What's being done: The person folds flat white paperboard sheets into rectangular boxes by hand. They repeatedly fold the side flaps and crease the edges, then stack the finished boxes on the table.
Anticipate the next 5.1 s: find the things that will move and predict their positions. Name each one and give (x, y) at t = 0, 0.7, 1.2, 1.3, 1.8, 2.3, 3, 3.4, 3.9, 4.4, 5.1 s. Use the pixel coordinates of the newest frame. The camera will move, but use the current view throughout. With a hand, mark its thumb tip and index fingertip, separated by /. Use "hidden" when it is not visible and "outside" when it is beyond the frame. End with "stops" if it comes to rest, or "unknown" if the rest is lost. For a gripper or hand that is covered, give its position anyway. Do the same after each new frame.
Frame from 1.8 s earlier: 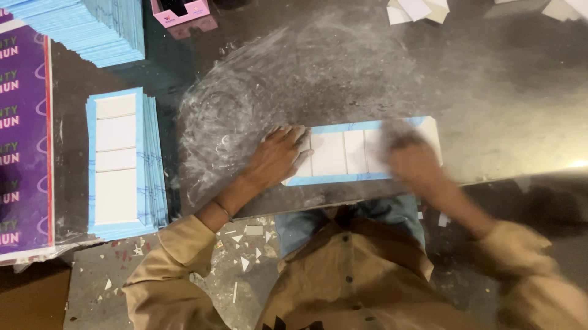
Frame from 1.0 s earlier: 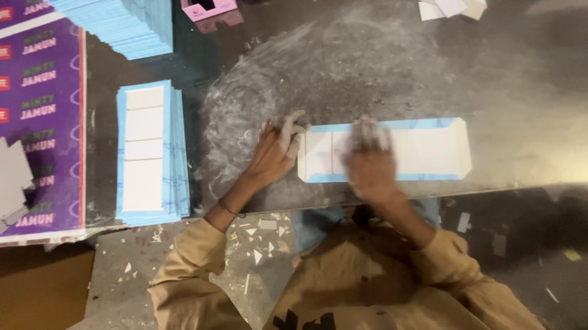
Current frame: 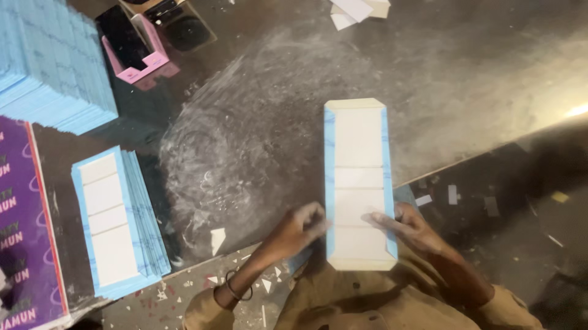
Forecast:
blue-edged paperboard box cover: (359, 182) (336, 180) (335, 177) (333, 177) (340, 163) (340, 160) (340, 163) stops
left hand: (327, 222)/(325, 224) (292, 124)/(296, 124) (279, 117)/(286, 137) (277, 116)/(285, 137) (295, 108)/(294, 101) (296, 109)/(292, 97) (293, 105)/(297, 93) (301, 114)/(298, 93) (296, 115)/(304, 105) (314, 127)/(306, 103) (305, 127)/(307, 100)
right hand: (379, 221)/(371, 226) (367, 220)/(359, 221) (365, 219)/(360, 217) (365, 217)/(360, 218) (343, 122)/(339, 102) (335, 112)/(331, 87) (337, 114)/(334, 89) (337, 113)/(334, 89) (346, 107)/(331, 98) (341, 121)/(345, 102) (339, 115)/(339, 88)

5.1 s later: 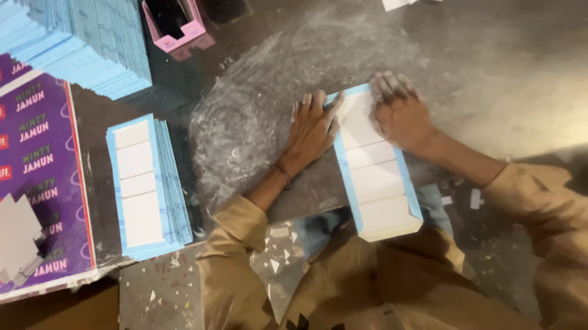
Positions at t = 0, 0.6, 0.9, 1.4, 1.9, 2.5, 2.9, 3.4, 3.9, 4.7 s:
blue-edged paperboard box cover: (372, 161) (366, 163) (398, 146) (413, 129) (453, 106) (361, 157) (363, 156) (363, 160) (368, 160) (364, 155)
left hand: (334, 120)/(339, 92) (330, 121)/(332, 96) (325, 126)/(327, 106) (336, 148)/(349, 108) (351, 162)/(349, 129) (336, 110)/(335, 91) (327, 115)/(325, 94) (327, 115)/(327, 99) (331, 126)/(327, 101) (311, 120)/(312, 98)
right hand: (372, 110)/(375, 81) (431, 220)/(411, 219) (465, 228)/(439, 179) (443, 173)/(446, 155) (522, 87)/(525, 70) (367, 111)/(363, 94) (365, 109)/(359, 81) (363, 111)/(356, 89) (353, 130)/(354, 104) (367, 107)/(372, 75)

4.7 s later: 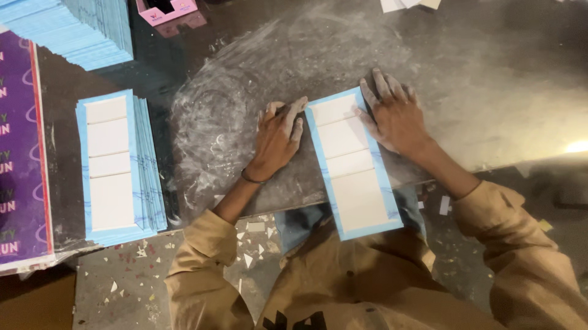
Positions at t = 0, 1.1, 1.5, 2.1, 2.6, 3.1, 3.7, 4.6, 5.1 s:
blue-edged paperboard box cover: (352, 163) (355, 169) (350, 164) (319, 154) (311, 148) (303, 145) (77, 177) (115, 166) (115, 166)
left hand: (303, 123)/(305, 100) (324, 147)/(312, 115) (323, 140)/(300, 108) (292, 172)/(288, 154) (274, 175)/(275, 161) (261, 173)/(273, 181) (95, 174)/(67, 160) (148, 169)/(61, 152) (422, 128)/(435, 80)
right hand: (359, 115)/(367, 84) (352, 103)/(365, 68) (381, 203)/(400, 175) (363, 212)/(352, 209) (349, 211)/(337, 209) (340, 215)/(330, 204) (326, 238)/(312, 221) (363, 242)/(342, 230) (463, 179)/(452, 174)

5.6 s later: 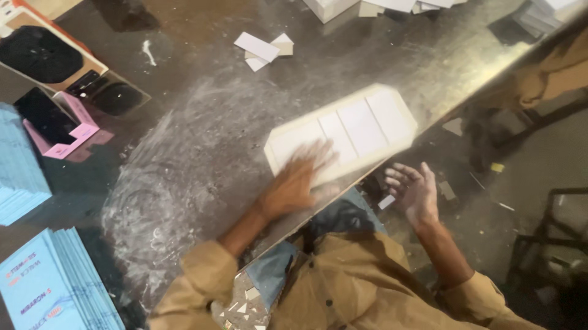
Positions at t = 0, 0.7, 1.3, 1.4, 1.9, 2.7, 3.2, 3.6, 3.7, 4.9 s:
blue-edged paperboard box cover: (340, 136) (342, 175) (339, 173) (337, 172) (301, 175) (293, 184) (294, 187) (286, 185) stops
left hand: (337, 190)/(338, 151) (325, 183)/(314, 124) (330, 182)/(317, 120) (326, 176)/(317, 127) (283, 176)/(278, 152) (263, 189)/(266, 164) (262, 207)/(250, 180) (244, 212)/(228, 189) (242, 213)/(226, 190) (215, 216)/(209, 190)
right hand: (426, 164)/(400, 170) (391, 172)/(388, 166) (381, 149)/(370, 133) (380, 147)/(369, 132) (328, 155)/(322, 140) (311, 158)/(302, 159) (309, 169)/(303, 147) (292, 169)/(287, 142) (302, 162)/(300, 136) (339, 204)/(334, 201)

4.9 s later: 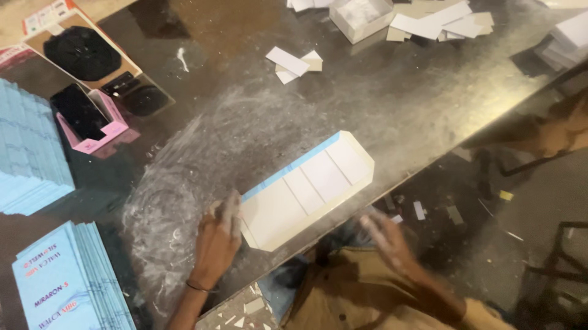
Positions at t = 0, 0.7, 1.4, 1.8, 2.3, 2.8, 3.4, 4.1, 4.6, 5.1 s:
blue-edged paperboard box cover: (306, 190) (337, 182) (295, 184) (299, 186) (302, 187) (301, 189) (301, 187) (302, 188) (304, 186) (299, 189)
left hand: (236, 216)/(232, 190) (346, 294)/(345, 260) (273, 194)/(265, 172) (277, 194)/(267, 172) (258, 200)/(250, 184) (270, 199)/(264, 175) (261, 213)/(246, 188) (248, 211)/(245, 187) (251, 209)/(255, 186) (235, 206)/(236, 190)
right hand: (361, 218)/(355, 214) (375, 213)/(371, 205) (327, 160)/(321, 145) (320, 173)/(312, 151) (323, 174)/(313, 151) (324, 169)/(311, 160) (276, 203)/(270, 182) (280, 193)/(282, 168) (279, 209)/(275, 189) (355, 223)/(354, 220)

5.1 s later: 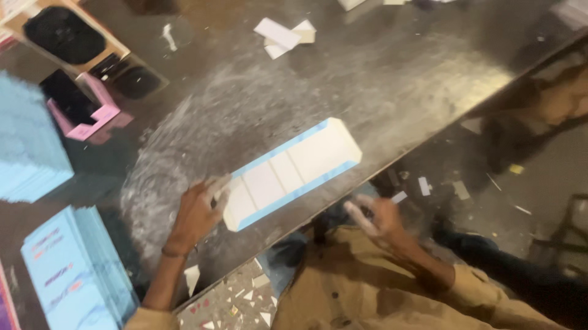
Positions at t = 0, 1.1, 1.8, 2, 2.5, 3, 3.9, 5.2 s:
blue-edged paperboard box cover: (290, 173) (284, 187) (296, 196) (298, 198) (300, 199) (298, 196) (323, 178) (302, 202)
left hand: (225, 192)/(227, 176) (229, 141)/(238, 137) (254, 161)/(248, 146) (256, 164)/(249, 149) (262, 164)/(252, 151) (256, 163)/(246, 144) (313, 261)/(293, 260) (264, 168)/(250, 153)
right hand: (347, 206)/(347, 203) (323, 215)/(317, 212) (277, 152)/(268, 130) (281, 153)/(273, 134) (286, 156)/(289, 131) (278, 155)/(269, 128) (348, 144)/(346, 141) (287, 157)/(283, 138)

